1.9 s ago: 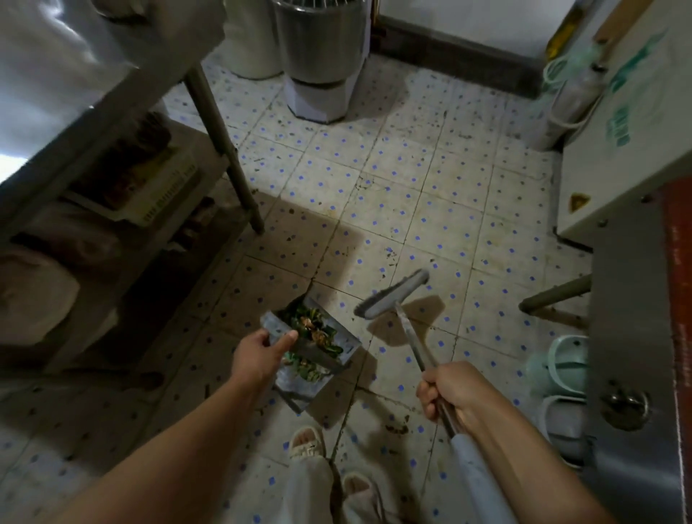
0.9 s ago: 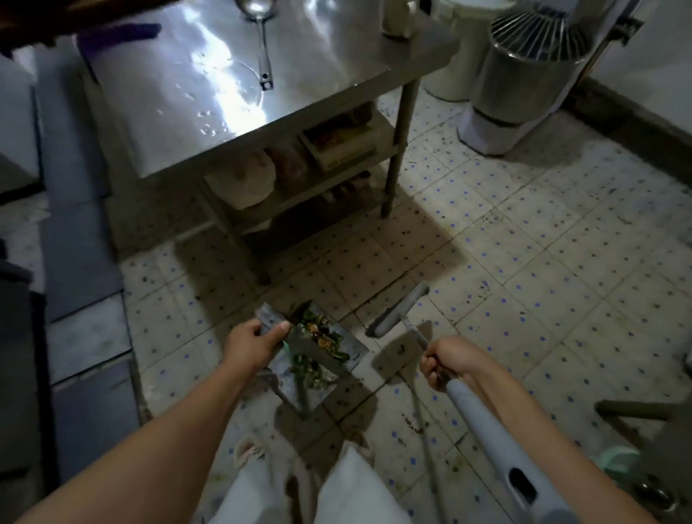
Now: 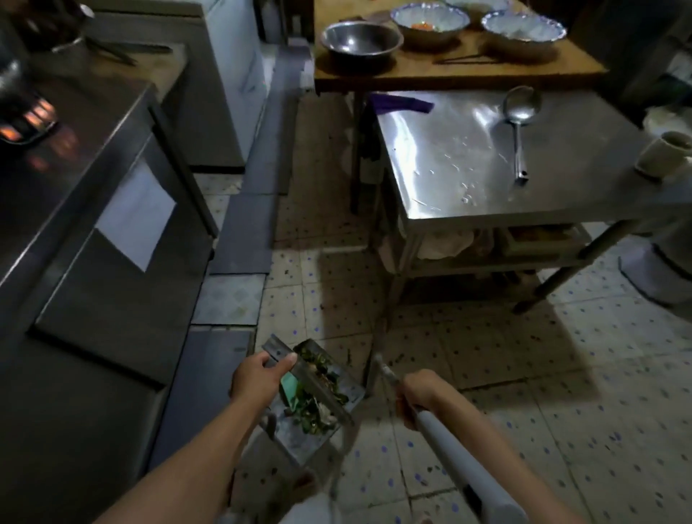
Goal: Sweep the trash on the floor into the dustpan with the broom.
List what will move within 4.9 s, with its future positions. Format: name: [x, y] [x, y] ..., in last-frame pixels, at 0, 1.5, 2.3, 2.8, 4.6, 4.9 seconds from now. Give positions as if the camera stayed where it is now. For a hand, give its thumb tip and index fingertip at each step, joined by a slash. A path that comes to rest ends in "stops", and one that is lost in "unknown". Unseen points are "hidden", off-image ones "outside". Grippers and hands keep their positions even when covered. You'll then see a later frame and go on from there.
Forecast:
gray dustpan: [313, 400] [243, 149] [245, 60] [257, 31] outside outside
gray broom: [409, 400] [280, 110] [272, 36] [279, 11] hidden outside
pile of green vegetable scraps: [310, 395] [235, 145] [242, 59] [254, 30] outside outside
left hand: [292, 349]/[272, 370] [225, 110]/[211, 128] [235, 34]/[229, 47] [247, 5]/[242, 18] outside outside
right hand: [396, 377]/[397, 398] [279, 114]/[276, 106] [271, 34]/[269, 35] [276, 5]/[278, 15] unknown

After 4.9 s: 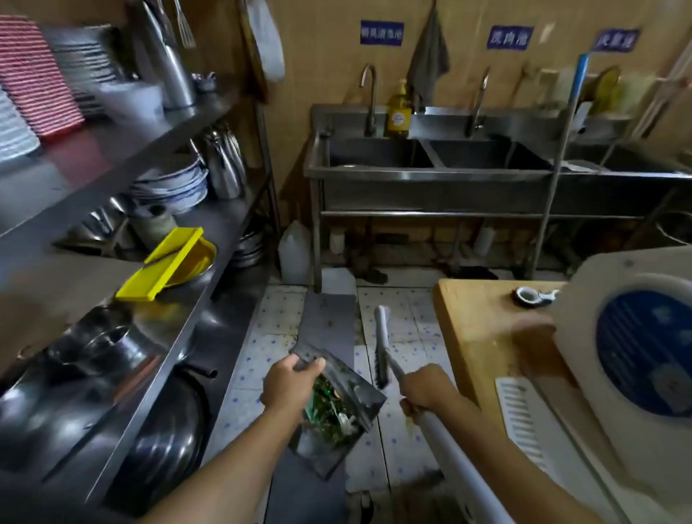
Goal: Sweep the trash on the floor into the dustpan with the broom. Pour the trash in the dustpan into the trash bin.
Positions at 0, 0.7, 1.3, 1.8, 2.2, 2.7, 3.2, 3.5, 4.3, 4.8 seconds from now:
gray dustpan: [336, 412] [357, 262] [400, 223] [440, 210] [451, 201] [474, 194] [485, 202] [486, 207] [486, 210] [480, 209]
gray broom: [407, 386] [402, 251] [437, 224] [473, 222] [477, 218] [482, 224] [486, 234] [489, 237] [493, 236] [493, 230]
pile of green vegetable scraps: [327, 408] [353, 257] [400, 221] [440, 208] [452, 200] [476, 189] [489, 198] [492, 204] [492, 208] [487, 207]
left hand: [322, 357]/[313, 372] [355, 230]/[341, 244] [407, 207]/[397, 211] [447, 200]/[435, 203] [459, 196]/[450, 198] [475, 197]/[465, 194] [483, 209]/[475, 202] [485, 215]/[478, 210] [478, 221]/[474, 217] [474, 221]/[471, 216]
right hand: [405, 387]/[397, 395] [402, 254]/[400, 253] [438, 229]/[437, 222] [473, 225]/[471, 221] [478, 222]/[475, 216] [482, 228]/[479, 223] [487, 237]/[485, 234] [489, 240]/[488, 236] [493, 238]/[491, 235] [491, 230]/[488, 234]

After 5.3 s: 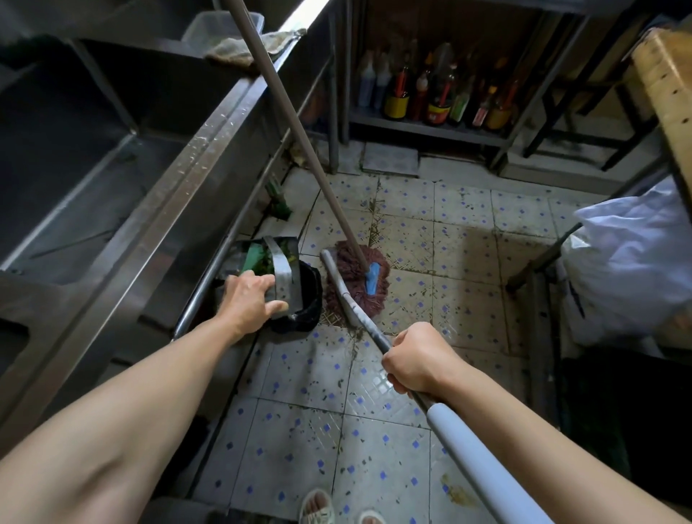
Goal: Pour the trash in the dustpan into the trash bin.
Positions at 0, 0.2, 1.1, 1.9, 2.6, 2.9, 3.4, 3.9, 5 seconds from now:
gray dustpan: [266, 274] [269, 275] [266, 283] [267, 280] [269, 281] [270, 281] [263, 285] [271, 292] [279, 287]
gray broom: [390, 352] [392, 354] [382, 356] [391, 353] [408, 373] [404, 356] [394, 354] [401, 360] [401, 371]
pile of green vegetable scraps: [267, 260] [270, 261] [264, 266] [262, 263] [266, 266] [273, 269] [265, 276] [276, 292] [284, 304]
left hand: [288, 304]/[267, 297] [287, 303]/[268, 294] [290, 305]/[269, 300] [282, 307]/[259, 300] [284, 318]/[266, 309] [283, 317]/[263, 305] [284, 332]/[265, 321] [296, 351]/[280, 339] [300, 353]/[289, 342]
right hand: [392, 363]/[390, 364] [394, 365]/[390, 367] [391, 366]/[383, 365] [405, 366]/[396, 363] [417, 385]/[410, 379] [411, 370]/[407, 370] [394, 367]/[393, 366] [407, 375]/[400, 373] [406, 387]/[402, 388]

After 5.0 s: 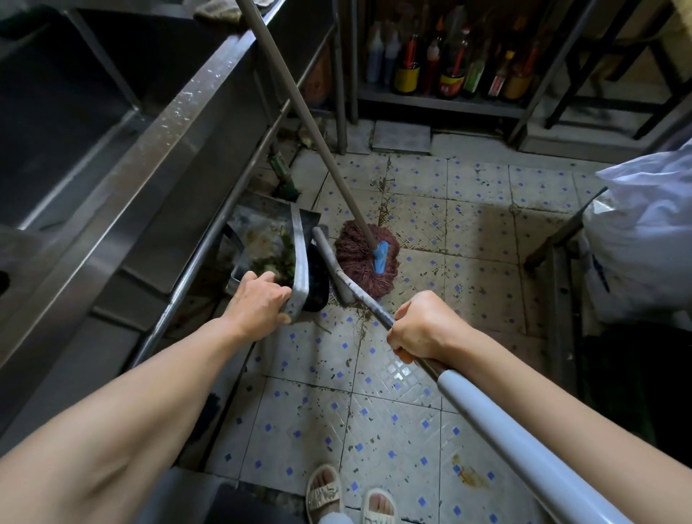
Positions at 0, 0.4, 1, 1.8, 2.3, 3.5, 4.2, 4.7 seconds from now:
gray dustpan: [270, 246] [266, 244] [272, 236] [274, 220] [275, 213] [274, 247] [228, 397] [235, 393]
gray broom: [393, 325] [386, 326] [390, 329] [368, 300] [402, 334] [490, 371] [397, 365] [344, 352]
pile of green vegetable scraps: [276, 265] [279, 274] hidden hidden hidden hidden [298, 280] [298, 280]
left hand: [293, 315]/[281, 303] [295, 308]/[284, 295] [298, 304]/[288, 289] [287, 287]/[275, 272] [292, 283]/[281, 268] [327, 279]/[294, 265] [266, 396]/[233, 408] [252, 386]/[245, 390]
right hand: [396, 341]/[393, 344] [393, 343]/[388, 336] [392, 345]/[384, 343] [381, 315]/[381, 302] [416, 348]/[410, 345] [511, 392]/[502, 404] [409, 372]/[409, 378] [347, 364]/[349, 356]

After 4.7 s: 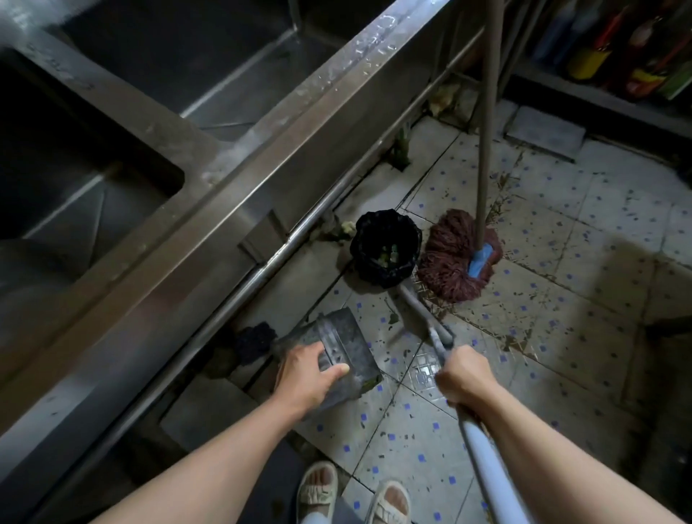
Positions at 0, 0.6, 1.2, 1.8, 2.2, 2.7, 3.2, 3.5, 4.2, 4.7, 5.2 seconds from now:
gray dustpan: [328, 360] [312, 376] [319, 377] [347, 366] [346, 373] [340, 395] [343, 400] [340, 404] [329, 412] [333, 408] [347, 393]
gray broom: [448, 362] [414, 379] [429, 391] [436, 383] [447, 419] [479, 404] [455, 461] [456, 461] [438, 494] [464, 492] outside
left hand: [347, 361]/[337, 360] [328, 367]/[318, 365] [339, 349]/[323, 348] [351, 321]/[328, 322] [347, 333]/[334, 345] [347, 348]/[328, 357] [349, 355]/[337, 369] [346, 362]/[329, 375] [337, 369]/[321, 376] [333, 380]/[314, 384] [346, 362]/[326, 368]
right hand: [451, 379]/[449, 368] [426, 392]/[421, 387] [438, 409]/[432, 405] [443, 400]/[438, 389] [455, 430]/[451, 427] [486, 416]/[482, 413] [467, 483]/[462, 481] [468, 477]/[461, 470] [450, 516]/[444, 505] [481, 518]/[469, 507] outside

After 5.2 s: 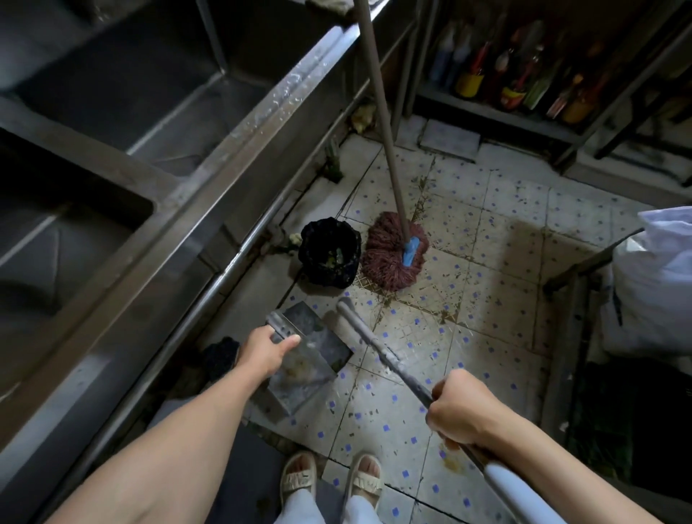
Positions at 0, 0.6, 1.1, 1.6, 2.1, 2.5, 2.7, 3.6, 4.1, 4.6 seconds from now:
gray dustpan: [303, 358] [314, 293] [319, 215] [331, 218] [331, 214] [336, 206] [339, 198] [371, 208] [369, 308] [324, 315]
gray broom: [429, 400] [489, 368] [459, 328] [426, 308] [421, 316] [422, 311] [423, 312] [481, 324] [446, 330] [418, 335]
left hand: [299, 334]/[285, 343] [330, 290]/[314, 295] [338, 254]/[321, 248] [325, 291]/[318, 281] [309, 312]/[310, 295] [341, 280]/[337, 278] [335, 280]/[332, 276] [406, 253]/[383, 236] [410, 291]/[382, 272] [334, 316]/[320, 305]
right hand: [441, 414]/[433, 412] [503, 384]/[492, 383] [463, 343]/[457, 342] [424, 317]/[421, 318] [420, 327]/[417, 326] [418, 320]/[416, 320] [419, 322]/[417, 321] [484, 336]/[482, 335] unknown

